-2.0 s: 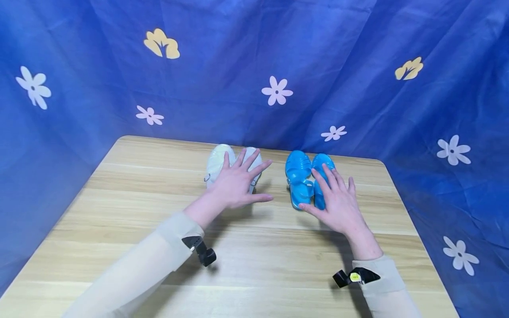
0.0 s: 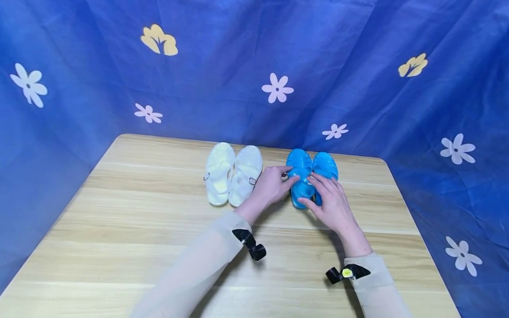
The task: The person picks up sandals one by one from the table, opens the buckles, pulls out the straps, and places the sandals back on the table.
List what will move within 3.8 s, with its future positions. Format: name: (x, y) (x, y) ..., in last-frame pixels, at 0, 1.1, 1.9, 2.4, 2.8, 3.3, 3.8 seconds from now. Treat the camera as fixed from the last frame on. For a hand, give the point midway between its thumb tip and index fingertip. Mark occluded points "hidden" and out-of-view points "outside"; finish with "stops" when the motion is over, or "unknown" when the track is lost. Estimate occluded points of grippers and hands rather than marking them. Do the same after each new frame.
blue jelly sandal: (301, 178) (297, 180) (291, 189) (287, 198) (283, 208) (279, 216) (278, 215)
left hand: (283, 172) (277, 180) (271, 191) (265, 201) (259, 214) (257, 219) (254, 222)
right hand: (291, 190) (289, 200) (282, 215) (275, 226) (269, 237) (266, 248) (253, 226)

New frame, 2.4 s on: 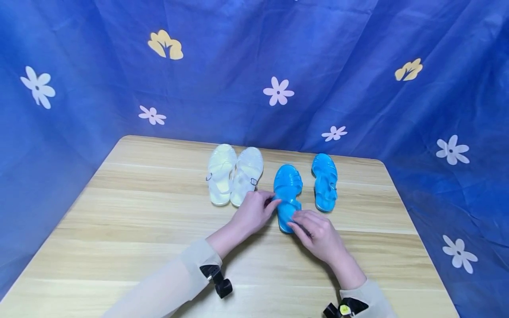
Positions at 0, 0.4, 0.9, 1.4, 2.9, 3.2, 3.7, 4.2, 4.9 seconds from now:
blue jelly sandal: (288, 197) (284, 206) (281, 214) stops
left hand: (267, 200) (261, 213) (259, 218) (256, 221) stops
right hand: (276, 225) (271, 235) (268, 246) (255, 224) (262, 224) stops

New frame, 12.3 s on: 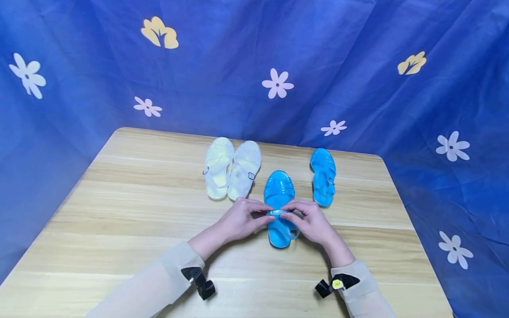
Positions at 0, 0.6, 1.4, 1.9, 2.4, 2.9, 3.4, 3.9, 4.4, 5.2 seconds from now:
blue jelly sandal: (279, 208) (279, 208) (279, 209) (280, 209) (279, 209) (282, 200) (286, 187) (287, 179) stops
left hand: (260, 216) (260, 215) (257, 216) (257, 220) (258, 220) (261, 207) (263, 191) (266, 185) (264, 186) (288, 193)
right hand: (271, 213) (276, 209) (280, 209) (279, 217) (278, 223) (281, 212) (283, 197) (287, 188) (290, 192) (313, 194)

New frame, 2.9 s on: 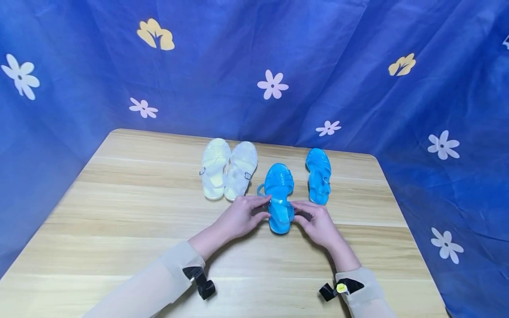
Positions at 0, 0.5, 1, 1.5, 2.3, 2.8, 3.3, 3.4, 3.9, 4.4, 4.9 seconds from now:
blue jelly sandal: (279, 198) (282, 185) (283, 178) stops
left hand: (258, 206) (260, 191) (262, 184) (261, 186) (285, 191) (295, 184) (301, 183) (303, 185) (309, 190) (307, 192) (310, 203)
right hand: (278, 211) (280, 196) (283, 187) (286, 191) (309, 192) (319, 188) (317, 189) (316, 189) (313, 190) (315, 192) (317, 200)

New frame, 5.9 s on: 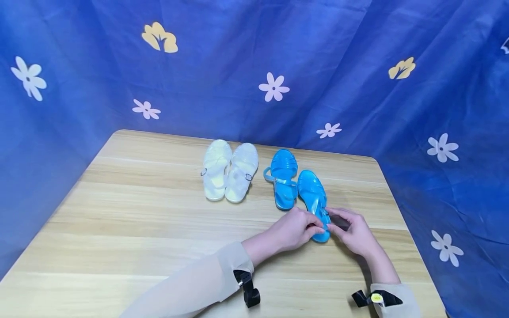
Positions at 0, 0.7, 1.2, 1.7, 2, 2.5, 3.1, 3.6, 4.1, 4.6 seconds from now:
blue jelly sandal: (314, 205) (313, 215) stops
left hand: (313, 231) (311, 243) (313, 219) (312, 226) (312, 228) (310, 225) stops
right hand: (313, 218) (312, 230) (317, 230) (314, 233) (313, 232) (314, 229) (315, 224) (314, 221) (312, 221) (316, 223)

